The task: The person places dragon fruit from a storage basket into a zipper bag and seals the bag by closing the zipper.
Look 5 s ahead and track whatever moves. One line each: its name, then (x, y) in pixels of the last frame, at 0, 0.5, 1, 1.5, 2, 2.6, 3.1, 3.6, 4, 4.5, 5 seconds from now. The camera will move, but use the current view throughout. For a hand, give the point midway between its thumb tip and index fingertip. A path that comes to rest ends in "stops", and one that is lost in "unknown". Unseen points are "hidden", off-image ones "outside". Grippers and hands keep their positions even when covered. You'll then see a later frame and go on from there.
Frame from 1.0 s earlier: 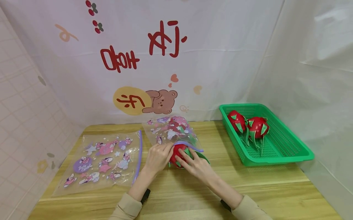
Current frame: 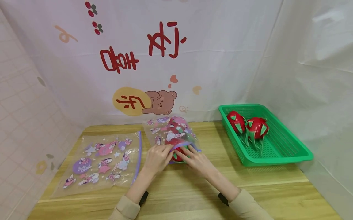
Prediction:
red dragon fruit: (177, 150) (176, 150) (175, 149) (174, 147) (172, 144) (171, 144) (171, 144) stops
left hand: (173, 150) (168, 151) (168, 150) (169, 147) (171, 149) (170, 150) (169, 146) (169, 146) (166, 147) (157, 151) (158, 150)
right hand: (181, 158) (180, 159) (177, 156) (177, 154) (176, 153) (175, 152) (174, 152) (173, 154) (172, 151) (174, 151) (174, 153)

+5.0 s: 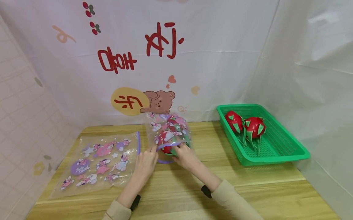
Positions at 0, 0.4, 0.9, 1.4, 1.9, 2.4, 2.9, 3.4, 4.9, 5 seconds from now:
red dragon fruit: (168, 142) (167, 142) (166, 139) (167, 140) (165, 138) (164, 137) (166, 139) (165, 139) (158, 138) (158, 138)
left hand: (156, 150) (157, 151) (160, 149) (161, 147) (161, 147) (161, 145) (163, 145) (162, 146) (158, 144) (157, 145)
right hand: (173, 153) (172, 151) (171, 148) (175, 148) (173, 146) (168, 149) (170, 150) (171, 151) (180, 155) (185, 155)

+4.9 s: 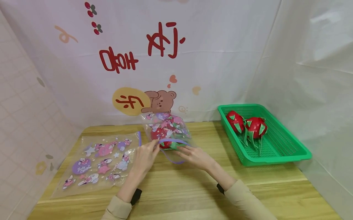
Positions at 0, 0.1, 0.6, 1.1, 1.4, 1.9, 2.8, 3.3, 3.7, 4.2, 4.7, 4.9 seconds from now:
printed clear zipper bag: (168, 133) (168, 134) (169, 135) (168, 135) (168, 135) (170, 135) (171, 135) (172, 135) (167, 135) (169, 135) (172, 139) (173, 140)
left hand: (159, 144) (158, 144) (160, 151) (148, 150) (142, 152) (147, 152) (150, 154) (150, 155) (143, 154) (145, 157) (159, 162) (168, 166)
right hand: (181, 155) (186, 154) (193, 152) (197, 147) (200, 143) (202, 145) (152, 155) (159, 155) (186, 146) (206, 139) (234, 132) (236, 137)

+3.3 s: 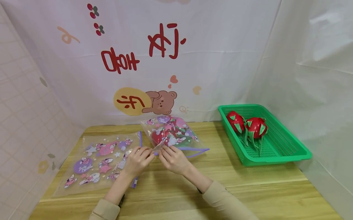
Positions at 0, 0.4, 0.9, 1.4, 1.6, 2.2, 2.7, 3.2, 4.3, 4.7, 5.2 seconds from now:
printed clear zipper bag: (173, 135) (166, 133) (168, 133) (171, 136) (171, 138) (176, 140) (175, 138) (170, 135) (146, 133) (146, 136) (147, 136)
red dragon fruit: (162, 137) (162, 137) (162, 137) (162, 139) (164, 140) (170, 144) (168, 142) (160, 141) (140, 140) (143, 141) (140, 142)
left hand: (151, 154) (144, 153) (146, 156) (159, 161) (169, 165) (178, 144) (184, 144) (177, 143) (151, 136) (145, 142) unknown
right hand: (159, 154) (187, 146) (207, 139) (235, 132) (236, 137) stops

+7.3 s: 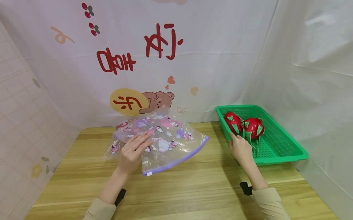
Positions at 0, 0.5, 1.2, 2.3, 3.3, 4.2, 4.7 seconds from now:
printed clear zipper bag: (161, 141) (173, 146) (173, 138) (178, 139) (182, 138) stops
left hand: (149, 142) (165, 144) (160, 133) (166, 146) (178, 152) (179, 144) (180, 141)
right hand: (231, 137) (232, 137) (210, 148) (208, 148) (210, 148) (205, 153) (202, 161)

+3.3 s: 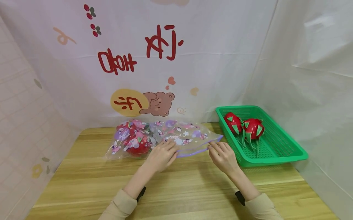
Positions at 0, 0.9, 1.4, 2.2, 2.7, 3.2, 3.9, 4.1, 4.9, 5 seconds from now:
left hand: (179, 152) (180, 144) (181, 141) (178, 135) (182, 140) (184, 141) stops
right hand: (210, 148) (205, 153) (203, 161) (196, 164) (200, 166) (202, 157) (256, 115) (259, 122) (257, 129) (258, 130)

